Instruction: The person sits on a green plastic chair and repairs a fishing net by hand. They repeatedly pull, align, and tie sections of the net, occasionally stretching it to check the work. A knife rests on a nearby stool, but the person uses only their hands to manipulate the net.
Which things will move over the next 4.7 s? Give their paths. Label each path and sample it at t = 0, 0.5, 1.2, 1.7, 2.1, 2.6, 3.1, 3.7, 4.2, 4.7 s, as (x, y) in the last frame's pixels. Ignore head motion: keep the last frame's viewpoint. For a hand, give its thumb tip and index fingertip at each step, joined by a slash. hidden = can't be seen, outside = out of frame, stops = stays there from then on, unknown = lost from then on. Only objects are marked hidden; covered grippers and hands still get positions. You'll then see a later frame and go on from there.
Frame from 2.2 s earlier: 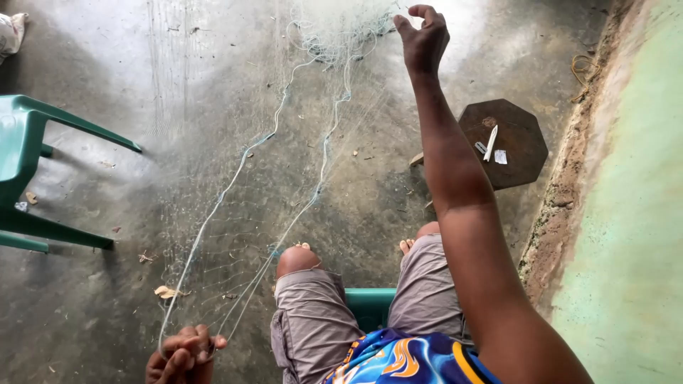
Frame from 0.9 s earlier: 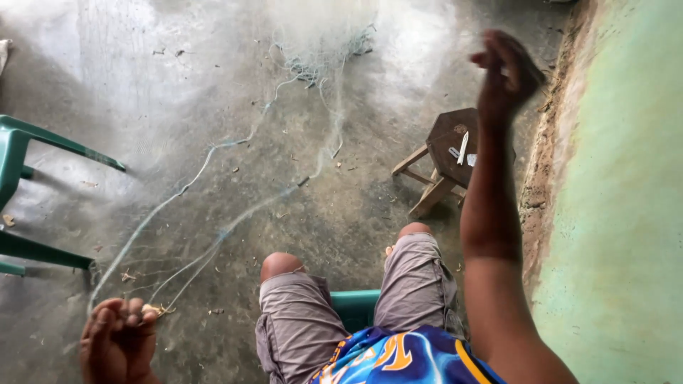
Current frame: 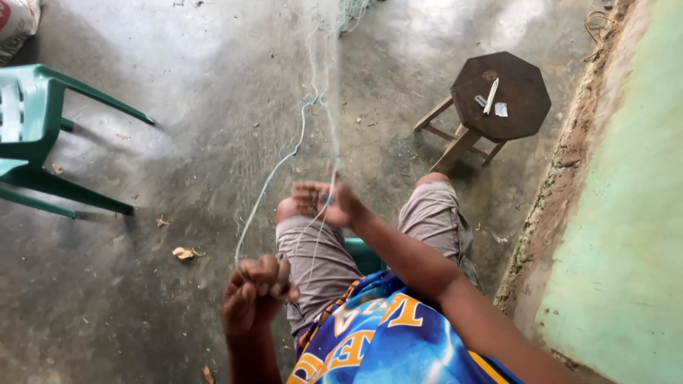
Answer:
fishing net with pale blue rope: (309, 133) (352, 147) (346, 144) (353, 136) (363, 141) (363, 149) (367, 160) (359, 159) (352, 156) (341, 159)
left hand: (249, 289)/(260, 281) (256, 209)/(261, 201) (275, 182)/(279, 176) (284, 180)/(289, 173) (302, 187)/(308, 181) (322, 196)/(313, 197) (322, 215)/(314, 215) (310, 212)/(299, 208) (305, 208)/(293, 202) (320, 211)/(305, 205)
right hand: (330, 163)/(294, 187) (496, 150)/(484, 152) (456, 150)/(452, 148) (461, 147)/(463, 146) (466, 142)/(463, 146) (439, 156)/(438, 149) (443, 157)/(443, 153) (439, 158)/(438, 153) (428, 164)/(428, 154) (423, 157)/(421, 161)

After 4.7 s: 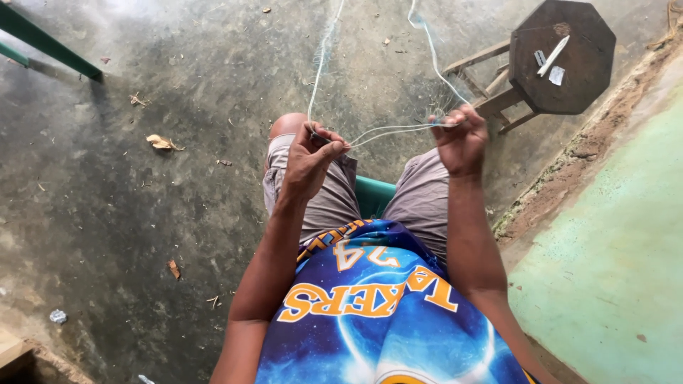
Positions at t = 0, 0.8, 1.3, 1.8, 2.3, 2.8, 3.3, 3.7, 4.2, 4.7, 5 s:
fishing net with pale blue rope: (379, 87) (360, 81) (362, 80) (369, 81) (379, 85) (374, 87) (373, 86) (371, 86) (371, 86) (374, 89) (376, 90)
left hand: (341, 144)/(323, 133) (344, 149)/(329, 140) (339, 136)/(325, 127) (358, 137)/(334, 128) (371, 137)/(339, 134) (371, 138)/(346, 134) (345, 127)/(335, 127) (352, 136)/(339, 127) (357, 140)/(340, 132) (360, 139)/(342, 132) (362, 142)/(344, 134)
right hand: (471, 112)/(467, 116) (388, 114)/(378, 101) (379, 127)/(384, 123) (381, 134)/(389, 130) (375, 140)/(385, 140) (375, 139)/(388, 136) (380, 136)/(391, 132) (384, 137)/(395, 135) (383, 144)/(395, 142) stops

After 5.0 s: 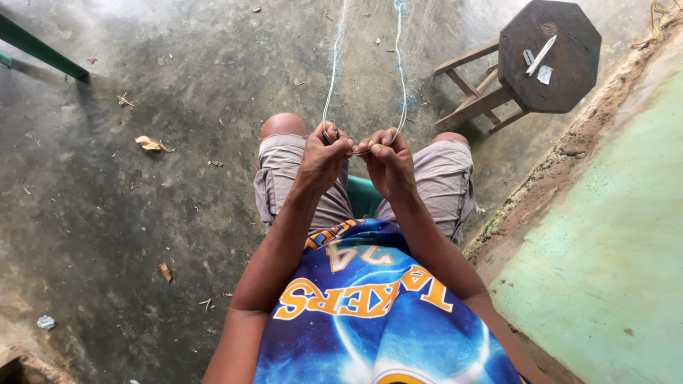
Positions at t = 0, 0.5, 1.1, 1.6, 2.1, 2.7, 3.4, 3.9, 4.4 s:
fishing net with pale blue rope: (365, 91) (365, 90) (370, 88) (368, 88) (367, 90) (368, 89) (359, 89) (360, 72) (370, 75)
left hand: (352, 143)/(334, 135) (355, 136)/(334, 133) (367, 145)/(338, 136) (355, 136)/(335, 132) (352, 141)/(335, 133) (347, 139)/(335, 128) (337, 134)/(332, 124) (309, 127)/(302, 118) (320, 118)/(312, 108)
right hand: (373, 146)/(385, 143) (373, 146)/(383, 143) (372, 143)/(384, 142) (371, 142)/(383, 140) (374, 142)/(385, 140) (379, 137)/(389, 134) (382, 133)/(378, 131) (427, 96)/(422, 87) (430, 118)/(431, 110)

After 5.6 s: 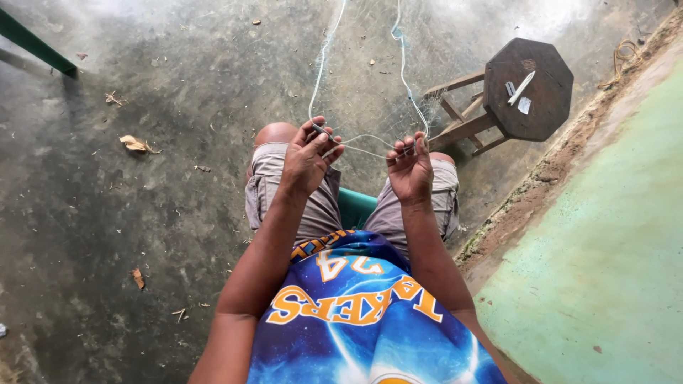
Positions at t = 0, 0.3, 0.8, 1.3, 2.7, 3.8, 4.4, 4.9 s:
fishing net with pale blue rope: (368, 96) (372, 93) (368, 89) (372, 91) (399, 78) (396, 81) (394, 49) (398, 50)
left hand: (325, 134)/(321, 119) (326, 133)/(326, 120) (325, 133)/(325, 120) (331, 136)/(335, 126) (250, 82)/(254, 83) (256, 82)/(248, 76) (239, 86)/(241, 88) (246, 90)/(245, 91)
right hand: (421, 140)/(419, 133) (419, 141)/(417, 134) (417, 142)/(415, 136) (422, 133)/(422, 123) (534, 159)/(527, 155) (504, 156)/(496, 152) (510, 160)/(502, 156) (526, 168)/(517, 164)

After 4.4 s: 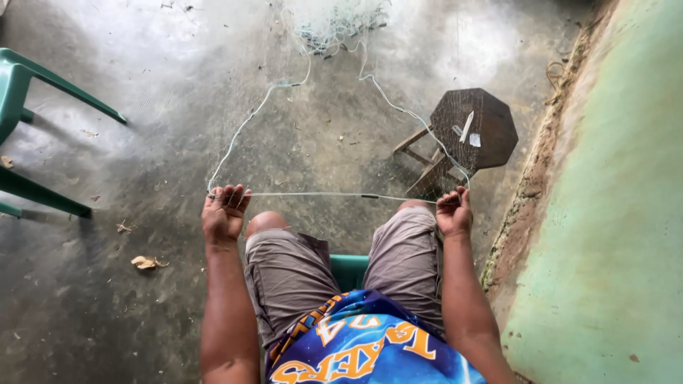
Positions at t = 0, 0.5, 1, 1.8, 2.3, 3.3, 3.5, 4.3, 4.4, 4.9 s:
fishing net with pale blue rope: (336, 128) (338, 128) (339, 139) (363, 125) (358, 152) (329, 152) (336, 152) (357, 158) (356, 156) (337, 159)
left hand: (217, 189)/(219, 190) (224, 190)/(223, 192) (222, 193)/(220, 195) (252, 191)/(259, 190) (312, 221)/(328, 208) (177, 208)/(188, 203) (174, 214)/(185, 207) (216, 211)/(225, 207) stops
right hand: (469, 188)/(460, 186) (484, 191)/(475, 190) (484, 190)/(475, 189) (444, 200)/(440, 192) (383, 179)/(380, 169) (492, 202)/(485, 200) (501, 199)/(492, 196) (572, 208)/(562, 206) (572, 208)/(563, 205) (559, 205)/(549, 202)

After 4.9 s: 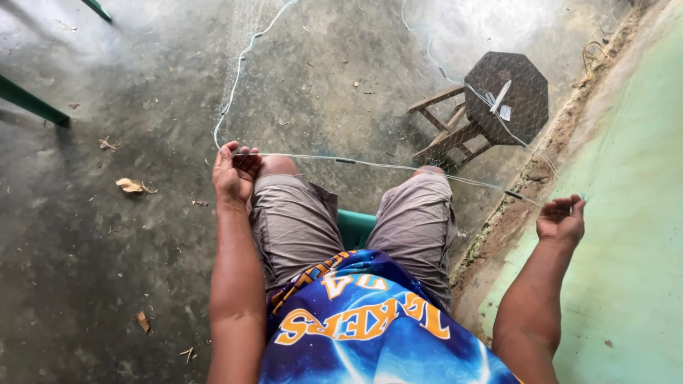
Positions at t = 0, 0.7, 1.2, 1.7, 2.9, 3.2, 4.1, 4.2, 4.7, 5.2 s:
fishing net with pale blue rope: (368, 112) (370, 115) (398, 110) (389, 103) (445, 116) (446, 127) (371, 118) (369, 118) (373, 124) (380, 128)
left hand: (224, 147)/(235, 145) (187, 137)/(199, 135) (262, 170)/(257, 152) (201, 135)/(215, 142) (323, 152)/(319, 157) (391, 131)/(421, 152) (315, 155)/(321, 152) (321, 153)/(323, 147) (316, 150)/(320, 148) (347, 156)/(349, 152)
right hand: (585, 200)/(577, 194) (552, 193)/(543, 190) (544, 185)/(534, 182) (476, 185)/(481, 180) (457, 185)/(458, 184) (461, 213)/(460, 213) (455, 166)/(446, 164) (428, 175)/(428, 160) (442, 168)/(437, 172) (431, 167)/(425, 161)

